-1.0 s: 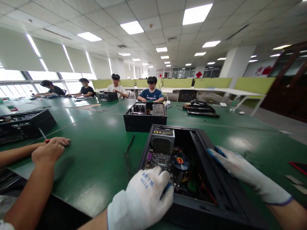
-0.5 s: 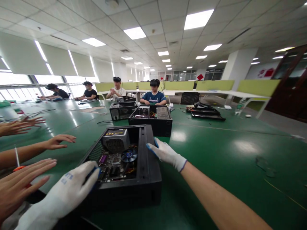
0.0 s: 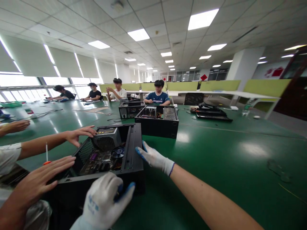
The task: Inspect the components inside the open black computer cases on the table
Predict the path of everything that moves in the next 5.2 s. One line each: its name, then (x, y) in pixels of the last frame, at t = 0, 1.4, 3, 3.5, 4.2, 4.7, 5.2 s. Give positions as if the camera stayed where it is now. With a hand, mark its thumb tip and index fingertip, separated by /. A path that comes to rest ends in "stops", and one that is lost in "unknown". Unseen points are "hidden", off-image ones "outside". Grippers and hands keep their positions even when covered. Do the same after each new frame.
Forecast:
black computer case with grey power supply: (106, 160) (79, 145) stops
large black computer case with blue motherboard: (157, 121) (158, 124) hidden (211, 211) stops
black CPU cooler with white hub: hidden hidden (182, 169) (182, 169) (184, 165) (195, 150) (197, 150)
left hand: (128, 183)/(120, 187) (137, 191)/(139, 195) unknown
right hand: (136, 149)/(141, 141) (161, 127)/(163, 123) unknown

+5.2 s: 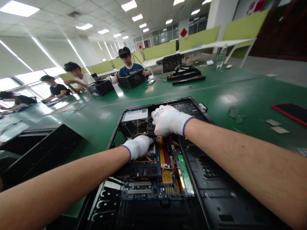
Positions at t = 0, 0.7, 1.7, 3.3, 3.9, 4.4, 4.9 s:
large black computer case with blue motherboard: (163, 176) (163, 176) (163, 176) (163, 157) (127, 154) (80, 151) (47, 153)
black CPU cooler with white hub: (153, 123) (154, 124) (154, 125) (140, 150) (140, 150) hidden hidden
left hand: (148, 155)/(152, 145) (147, 153)/(150, 145) (149, 155)/(152, 145) (128, 210)/(130, 205) (54, 193)/(58, 190) (79, 167)/(83, 163) (102, 149)/(99, 145)
right hand: (155, 131)/(155, 121) (156, 133)/(155, 123) (157, 133)/(157, 125) (222, 139)/(210, 129) (152, 131)/(152, 130) (98, 135)/(96, 128) (116, 123)/(124, 116)

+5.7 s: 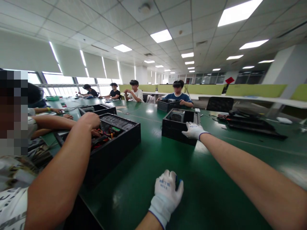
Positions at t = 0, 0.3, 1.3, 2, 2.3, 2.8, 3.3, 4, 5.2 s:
black computer case with black motherboard: (181, 126) (181, 126) (209, 163) outside outside outside stops
left hand: (180, 181)/(175, 178) (179, 181)/(174, 177) (180, 182)/(174, 178) outside outside outside outside outside outside
right hand: (182, 131)/(186, 123) (183, 132)/(186, 125) (237, 190)/(246, 188) unknown

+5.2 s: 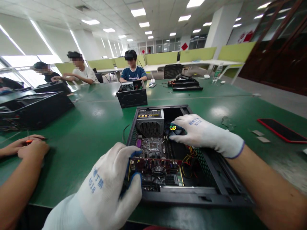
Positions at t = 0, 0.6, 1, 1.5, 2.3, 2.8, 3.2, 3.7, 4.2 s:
round CPU cooler with dark blue fan: (174, 130) (188, 129) (188, 128) (188, 127) (185, 127) stops
left hand: (136, 171)/(141, 153) (155, 147)/(155, 139) (154, 151)/(155, 142) (154, 149)/(155, 142) (153, 147)/(154, 143) (153, 147)/(154, 143) (153, 147)/(154, 143) (155, 148)/(156, 143) (155, 152)/(156, 141)
right hand: (171, 137)/(173, 128) (174, 133)/(175, 126) stops

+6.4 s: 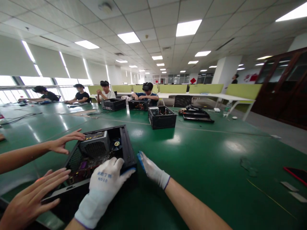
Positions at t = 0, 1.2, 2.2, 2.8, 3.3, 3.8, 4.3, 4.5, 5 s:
black computer case with black motherboard: (98, 160) (65, 147) stops
black computer case with green motherboard: (162, 117) (162, 117) (161, 117) (163, 119) (166, 130) (171, 142) (176, 158) (177, 165) (179, 171)
left hand: (130, 167)/(121, 165) (157, 165)/(155, 164) unknown

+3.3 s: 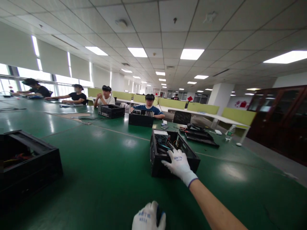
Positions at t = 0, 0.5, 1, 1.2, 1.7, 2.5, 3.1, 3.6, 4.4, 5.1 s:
black computer case with green motherboard: (172, 155) (181, 176) (193, 213) (198, 229) outside outside outside outside outside outside
round CPU cooler with turquoise fan: (164, 148) (164, 148) (164, 148) (164, 148) (164, 148) (164, 148) (164, 148) (164, 148) outside (180, 224)
left hand: (162, 212)/(158, 205) (144, 191)/(145, 190) (136, 187)/(138, 190) (137, 188)/(138, 191) (140, 193)/(141, 197) (146, 204)/(142, 199) outside/(158, 222) outside outside outside
right hand: (162, 160)/(168, 154) (167, 187)/(173, 175) outside/(185, 219) outside outside outside outside unknown

